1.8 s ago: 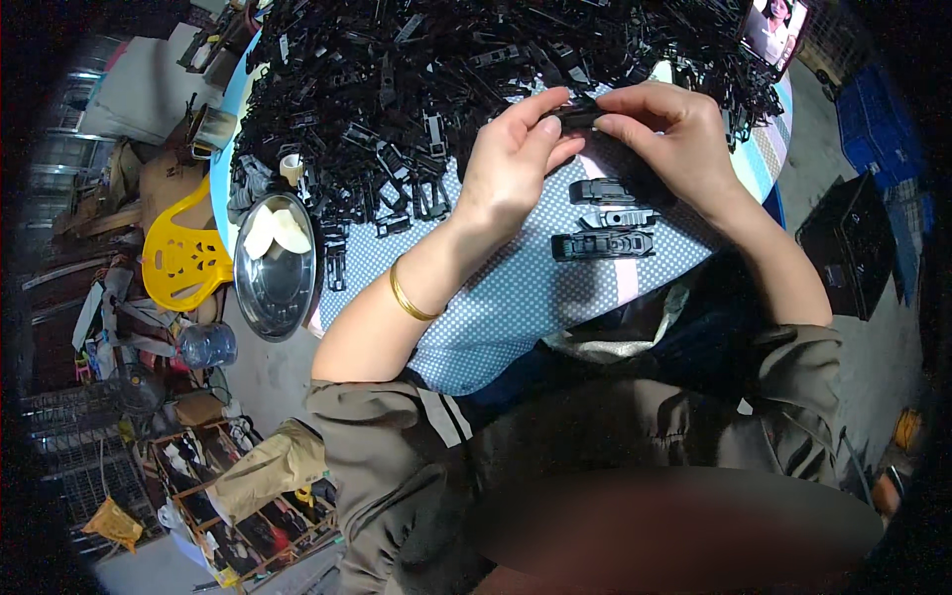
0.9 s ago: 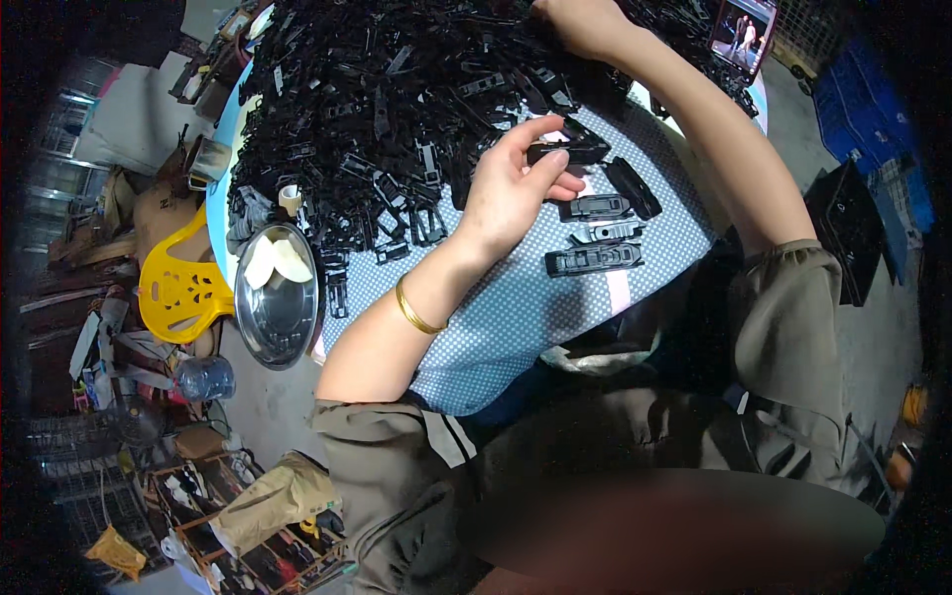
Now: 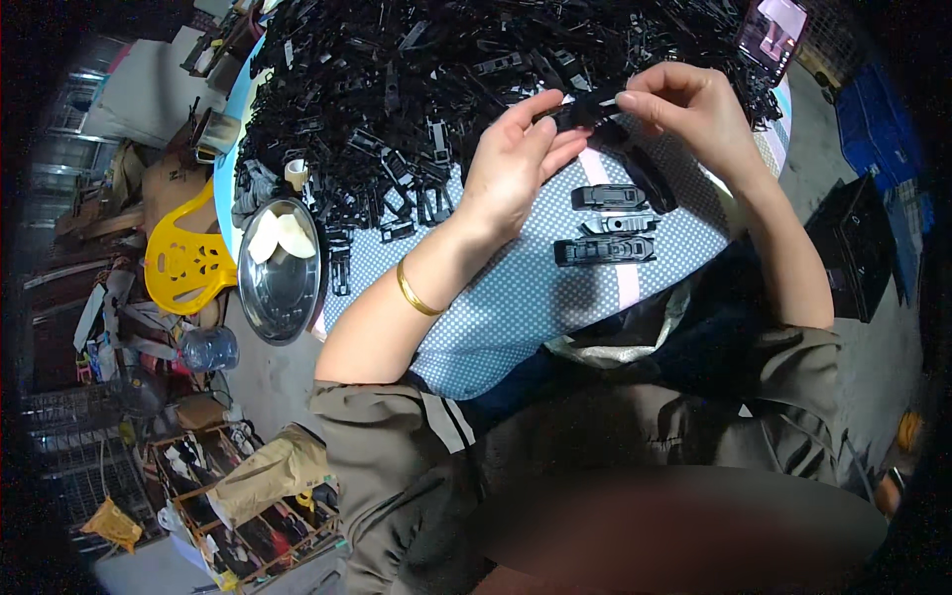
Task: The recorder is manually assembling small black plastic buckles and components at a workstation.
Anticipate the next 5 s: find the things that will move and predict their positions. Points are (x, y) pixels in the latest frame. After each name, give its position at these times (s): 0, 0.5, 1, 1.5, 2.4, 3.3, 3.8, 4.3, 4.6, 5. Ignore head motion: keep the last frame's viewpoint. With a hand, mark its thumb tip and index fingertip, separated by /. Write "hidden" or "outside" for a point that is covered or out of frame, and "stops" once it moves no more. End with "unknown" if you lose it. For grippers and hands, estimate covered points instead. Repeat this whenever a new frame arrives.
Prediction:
black plastic buckle: (577, 115) (562, 122) (567, 113) (550, 208) stops
black plastic buckle: hidden hidden hidden (563, 90) (499, 77) (504, 110) (479, 77) (494, 86) (525, 103) (515, 115)
left hand: (550, 118)/(558, 101) (562, 122)/(553, 92) (575, 130)/(575, 95) (547, 103)/(555, 99) (486, 93)/(482, 76) (513, 113)/(511, 90) (437, 86)/(445, 70) (453, 94)/(468, 80) (482, 105)/(503, 91) (506, 118)/(500, 84)
right hand: (624, 100)/(630, 102) (597, 129)/(609, 127) (607, 105)/(606, 106) (582, 105)/(578, 82) (549, 86)/(519, 65) (537, 112)/(522, 94) (534, 110)/(527, 93) (574, 72)/(564, 44) (542, 118)/(515, 81) (531, 126)/(506, 91)

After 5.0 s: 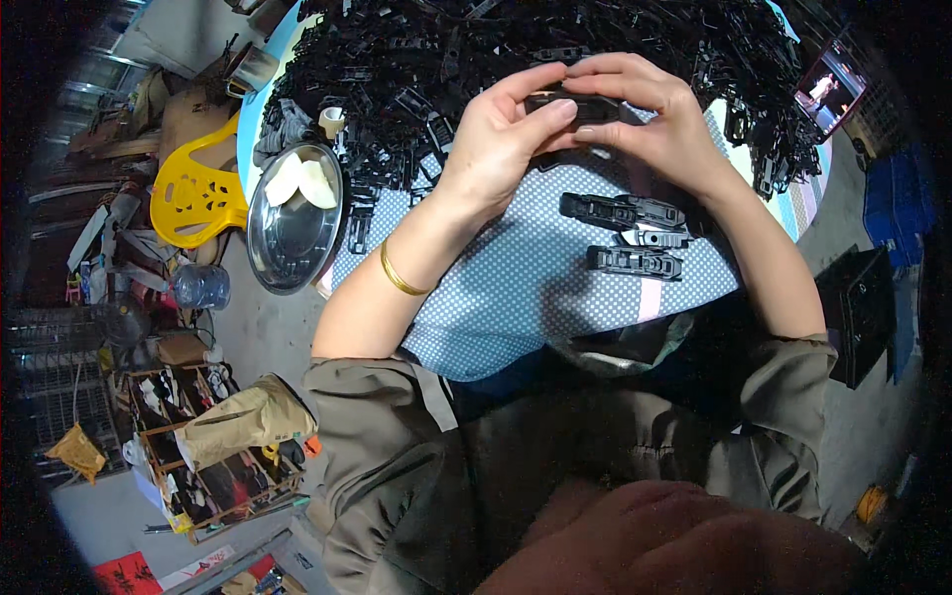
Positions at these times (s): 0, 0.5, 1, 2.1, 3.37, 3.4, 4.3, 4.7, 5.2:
black plastic buckle: (574, 109) (585, 118) (653, 210) stops
black plastic buckle: hidden hidden (568, 78) (571, 88) (553, 101) (552, 101) (570, 98) stops
left hand: (570, 109)/(567, 75) (594, 138)/(595, 84) (558, 107)/(555, 55) (549, 95)/(554, 73) (561, 103)/(554, 79) (561, 101)/(553, 78) (533, 88)/(547, 79) (539, 94)/(553, 82) (563, 98)/(562, 62)
right hand: (592, 123)/(577, 83) (628, 85)/(600, 71) (606, 83)/(590, 76) (603, 94)/(591, 55) (590, 105)/(586, 82) (591, 103)/(587, 81) (610, 109)/(599, 81) (604, 119)/(585, 91) (595, 122)/(576, 85)

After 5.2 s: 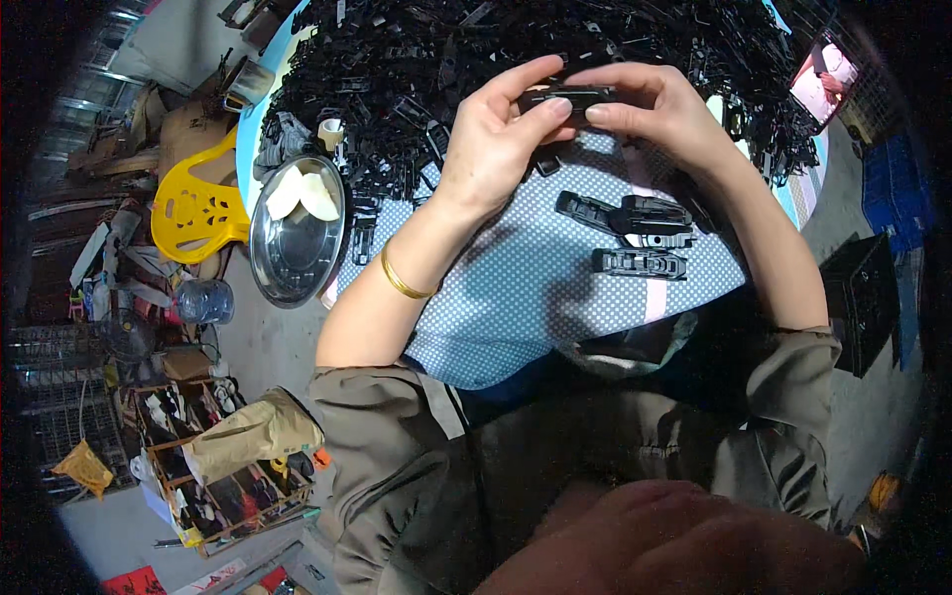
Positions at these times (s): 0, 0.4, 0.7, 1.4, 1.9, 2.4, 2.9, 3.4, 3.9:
black plastic buckle: (567, 101) (637, 179) (627, 179) stops
left hand: (563, 101)/(560, 65) (628, 195)/(651, 145) (543, 173)/(582, 149) (575, 116)/(572, 89) (571, 117)/(570, 90) (574, 122)/(571, 98) (541, 97)/(543, 80) (561, 108)/(559, 79) (575, 122)/(565, 84)
right hand: (595, 124)/(574, 87) (632, 81)/(610, 60) (643, 112)/(606, 91) (624, 93)/(615, 64) (629, 101)/(606, 82) (608, 142)/(589, 109) (605, 100)/(598, 91) (603, 97)/(612, 98) (670, 28)/(669, 15)

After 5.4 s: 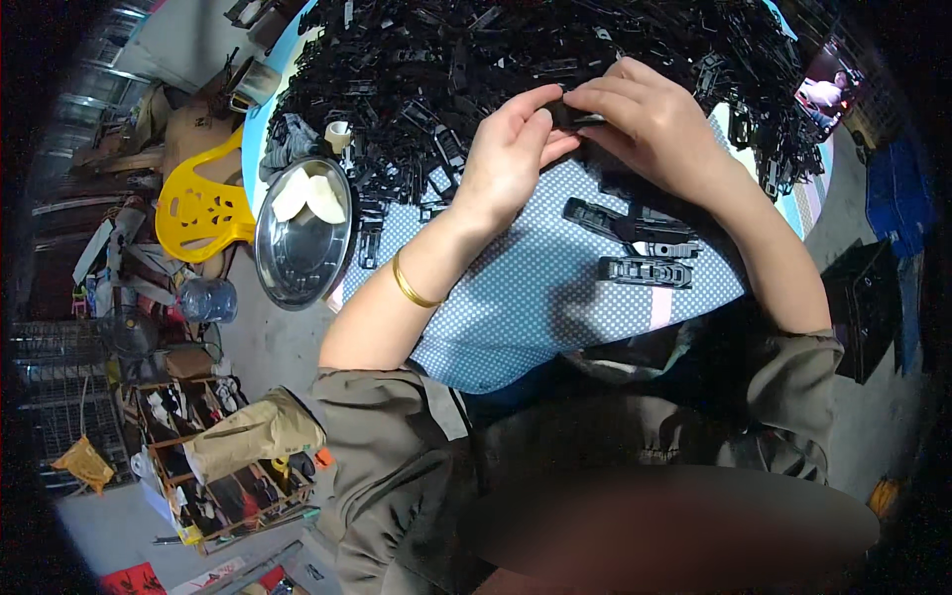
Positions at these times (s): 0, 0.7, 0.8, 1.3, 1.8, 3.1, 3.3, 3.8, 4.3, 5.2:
black plastic buckle: (574, 116) (569, 103) (615, 144) (659, 190) stops
black plastic buckle: hidden hidden hidden hidden (545, 75) (577, 117) (573, 109) (566, 115) (592, 135) (549, 86)
left hand: (544, 109)/(554, 89) (579, 120)/(569, 66) (607, 160)/(615, 110) (555, 155)/(525, 139) (539, 97)/(534, 73) (558, 106)/(562, 101) (547, 100)/(556, 98) (550, 106)/(570, 96) (583, 134)/(582, 105) (528, 95)/(535, 79)
right hand: (597, 129)/(578, 96) (607, 94)/(577, 69) (651, 28)/(615, 33) (675, 57)/(689, 53) (648, 109)/(671, 100) (618, 90)/(610, 71) (606, 112)/(593, 86) (593, 125)/(579, 110) (604, 32)/(625, 26) (594, 72)/(592, 74)

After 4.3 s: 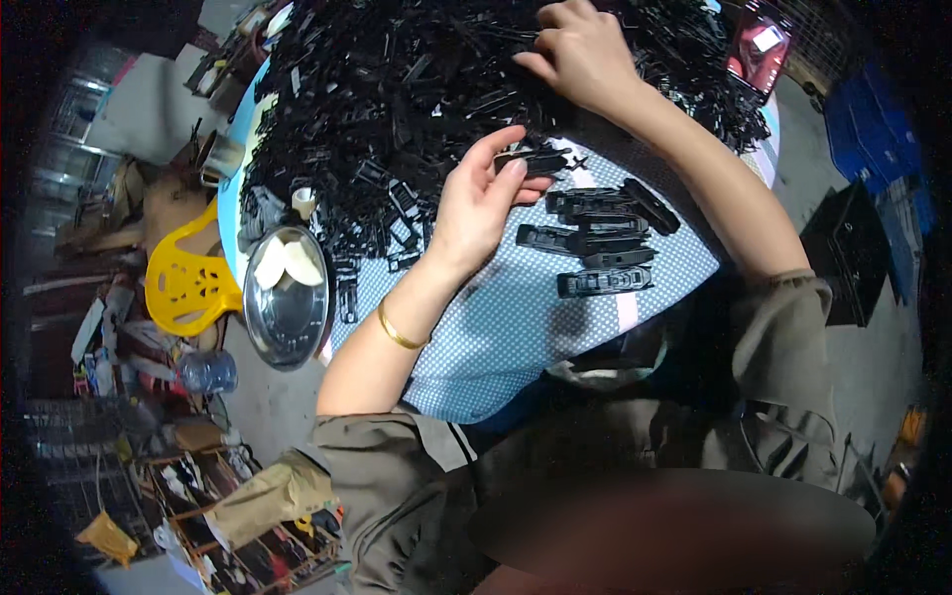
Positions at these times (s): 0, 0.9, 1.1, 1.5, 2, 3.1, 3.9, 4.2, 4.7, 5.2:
black plastic buckle: (531, 162) (484, 124) (475, 123) (490, 140) (479, 128) (575, 229) stops
black plastic buckle: hidden hidden hidden hidden hidden hidden (454, 116) (464, 106) (478, 128) (496, 127)
left hand: (523, 162)/(520, 134) (467, 136)/(473, 118) (453, 133)/(457, 112) (472, 140)/(480, 116) (484, 144)/(474, 117) (520, 164)/(522, 140) (423, 132)/(425, 114) (427, 124)/(428, 109) (472, 136)/(468, 119) (472, 137)/(483, 121)
right hand: (528, 59)/(547, 48) (522, 101)/(522, 103) (522, 92)/(519, 91) (507, 121)/(502, 113) (501, 121)/(526, 106) (552, 112)/(574, 100) (507, 152)/(497, 131) (519, 105)/(519, 99) (519, 100)/(487, 73) (515, 117)/(492, 105)

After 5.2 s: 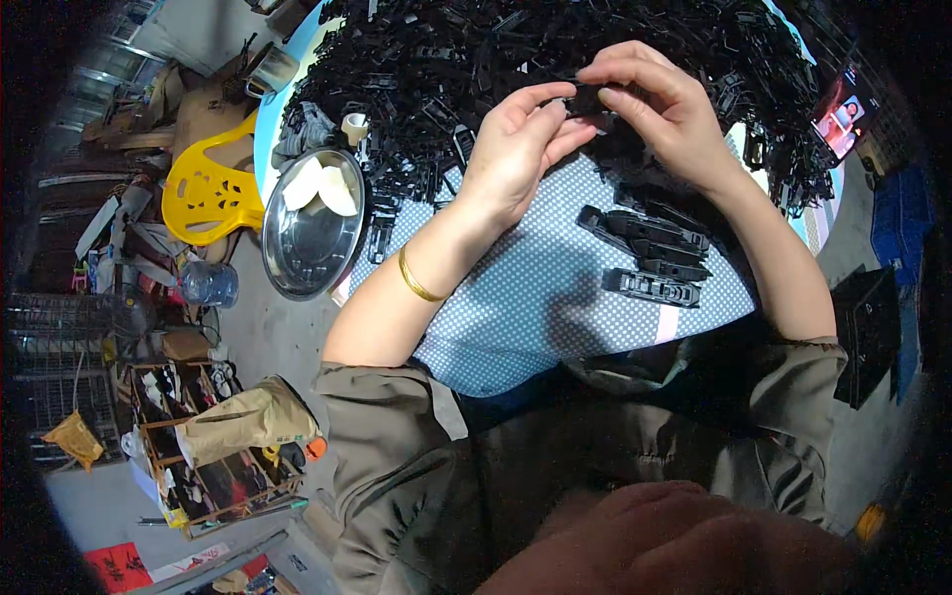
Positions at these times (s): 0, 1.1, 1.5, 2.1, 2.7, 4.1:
black plastic buckle: (585, 101) (573, 78) (558, 79) (579, 97) (589, 118) (659, 216)
left hand: (557, 104)/(569, 92) (542, 75)/(547, 49) (519, 79)/(522, 63) (552, 101)/(559, 82) (581, 120)/(576, 84) (608, 139)/(620, 128)
right hand: (609, 97)/(589, 79) (615, 87)/(601, 30) (622, 142)/(609, 116) (605, 108)/(596, 58) (590, 134)/(570, 93) (701, 112)/(698, 74)

